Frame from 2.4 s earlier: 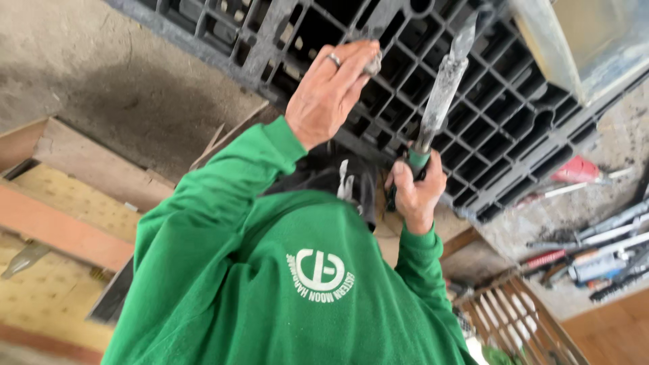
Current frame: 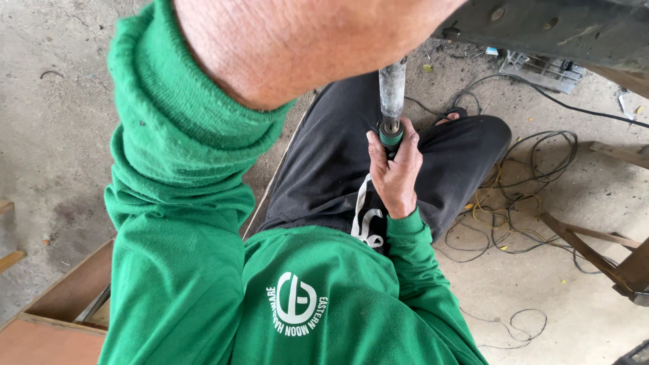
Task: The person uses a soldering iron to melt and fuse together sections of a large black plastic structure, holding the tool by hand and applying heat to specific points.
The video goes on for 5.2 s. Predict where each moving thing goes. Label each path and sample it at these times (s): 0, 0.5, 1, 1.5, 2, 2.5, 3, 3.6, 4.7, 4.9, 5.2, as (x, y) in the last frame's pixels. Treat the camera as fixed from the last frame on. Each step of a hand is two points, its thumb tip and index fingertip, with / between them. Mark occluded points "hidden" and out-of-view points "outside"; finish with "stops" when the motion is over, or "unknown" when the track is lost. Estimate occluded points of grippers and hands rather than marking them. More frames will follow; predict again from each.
green-handled soldering iron: (391, 105) (412, 105) (380, 119) (371, 106) (392, 100) (461, 95) (452, 92) (446, 107) (445, 100) (413, 111) (377, 121)
right hand: (371, 134)/(395, 120) (397, 136)/(423, 116) (359, 150)/(376, 140) (343, 127)/(357, 124) (372, 128)/(392, 117) (457, 123)/(483, 114) (464, 126)/(491, 101) (445, 134)/(477, 108) (444, 130)/(474, 108) (403, 137)/(427, 119) (362, 138)/(382, 127)

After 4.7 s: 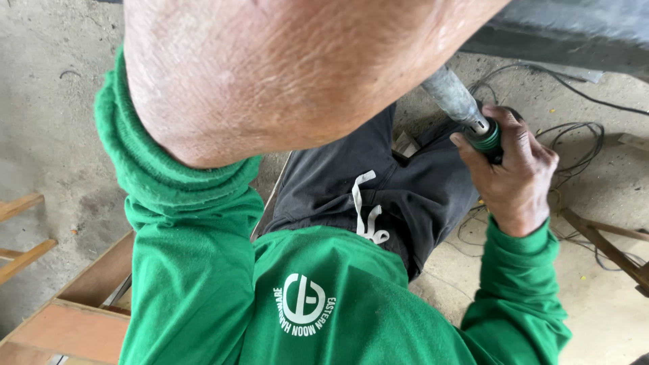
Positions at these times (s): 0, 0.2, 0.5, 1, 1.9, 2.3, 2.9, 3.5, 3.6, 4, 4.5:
green-handled soldering iron: (459, 103) (426, 115) (389, 125) (380, 127) (427, 109) (488, 104) (437, 157) (418, 144) (417, 142) (424, 129) (416, 127)
small gray rag: hidden hidden hidden hidden hidden hidden (396, 62) (331, 59) (338, 52) (385, 33) (377, 25)
right hand: (459, 135)/(491, 112) (416, 141)/(441, 123) (373, 143)/(393, 131) (355, 119)/(372, 105) (413, 131)/(434, 116) (488, 143)/(521, 122) (418, 211)/(409, 172) (432, 200)/(393, 172) (432, 198)/(389, 173) (444, 180)/(397, 161) (444, 178)/(393, 167)

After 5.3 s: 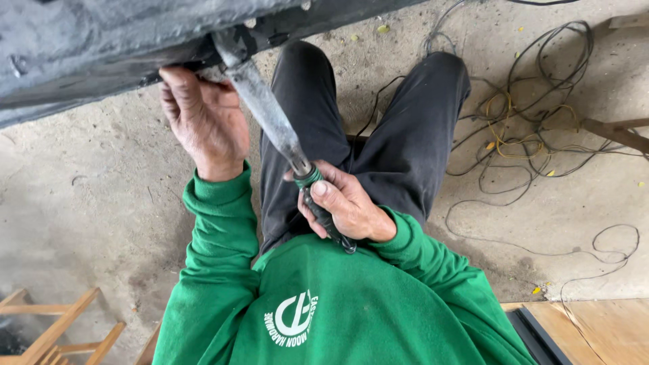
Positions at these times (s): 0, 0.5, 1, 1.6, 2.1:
green-handled soldering iron: (285, 140) (294, 151) (316, 164) (339, 144) (353, 90)
small gray rag: (211, 74) (224, 77) (226, 80) (195, 108) (187, 122)
left hand: (170, 84)/(183, 68) (189, 87)/(199, 83) (195, 85)/(202, 79) (186, 108)/(182, 94) (198, 132)/(179, 100)
right hand: (319, 183)/(289, 178) (323, 191)/(294, 188) (338, 209)/(326, 189) (359, 188)/(364, 153) (380, 128)/(388, 83)

